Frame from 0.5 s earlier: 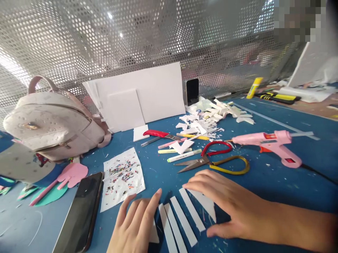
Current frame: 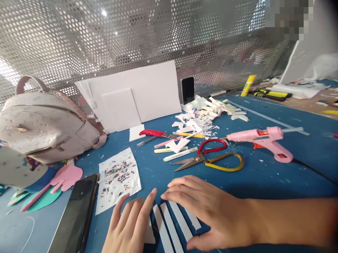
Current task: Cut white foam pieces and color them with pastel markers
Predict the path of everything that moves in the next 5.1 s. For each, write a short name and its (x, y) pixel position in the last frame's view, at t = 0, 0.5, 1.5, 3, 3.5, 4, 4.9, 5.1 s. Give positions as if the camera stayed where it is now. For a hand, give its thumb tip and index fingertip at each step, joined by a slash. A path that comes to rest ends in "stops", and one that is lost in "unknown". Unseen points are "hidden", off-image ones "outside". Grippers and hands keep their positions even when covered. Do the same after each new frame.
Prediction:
left hand: (154, 232)/(153, 191) (149, 223)/(153, 192) (157, 245)/(146, 189) unknown
right hand: (192, 249)/(165, 200) outside/(158, 202) (211, 219)/(178, 181) unknown

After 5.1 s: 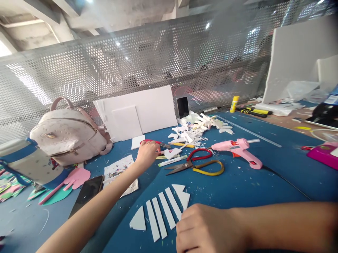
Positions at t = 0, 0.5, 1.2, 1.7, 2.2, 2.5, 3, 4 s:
pink pastel marker: (160, 153) (152, 140) (149, 146) (152, 151) (152, 152) (170, 195) (202, 183) (192, 190)
left hand: (161, 151)/(159, 145) (152, 151)/(150, 145) (152, 152)/(154, 153) (157, 157)/(158, 156) (153, 155)/(154, 155) (164, 200)/(164, 194) (162, 205)/(168, 193) (172, 228)/(182, 213)
right hand: outside outside outside outside outside outside/(168, 201) (192, 189)/(178, 189) (188, 221)/(182, 192)

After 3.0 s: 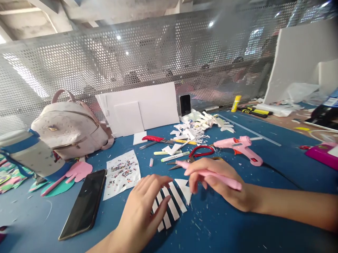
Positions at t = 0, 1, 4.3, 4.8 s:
pink pastel marker: (210, 176) (197, 184) (205, 174) (207, 178)
left hand: (168, 197)/(174, 185) (177, 219)/(186, 205) unknown
right hand: (201, 181)/(186, 182) (193, 213)/(187, 186) (188, 164)/(201, 179) (189, 170)/(200, 183)

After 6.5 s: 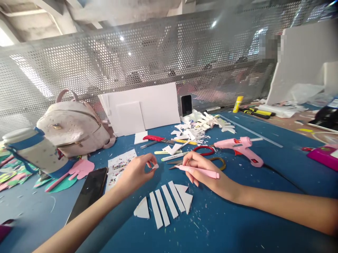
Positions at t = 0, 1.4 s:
translucent pink marker cap: (155, 167) (162, 179)
left hand: (158, 168)/(156, 165) (168, 180)/(170, 179)
right hand: (187, 168)/(186, 168) (186, 172)/(181, 177)

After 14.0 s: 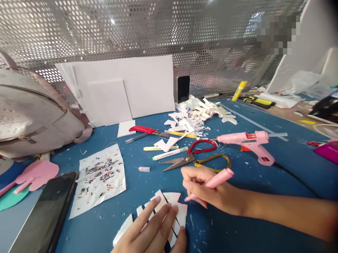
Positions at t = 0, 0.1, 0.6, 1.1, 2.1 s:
pink pastel marker: (210, 185) (209, 184) (144, 160) (140, 162) (140, 162)
white marker with green end: (170, 153) (170, 153) (170, 153) (170, 153) (141, 137)
right hand: (181, 189)/(196, 195) (180, 190)/(187, 188) (147, 163)/(160, 165) (182, 150)/(178, 154) (143, 137)/(142, 144)

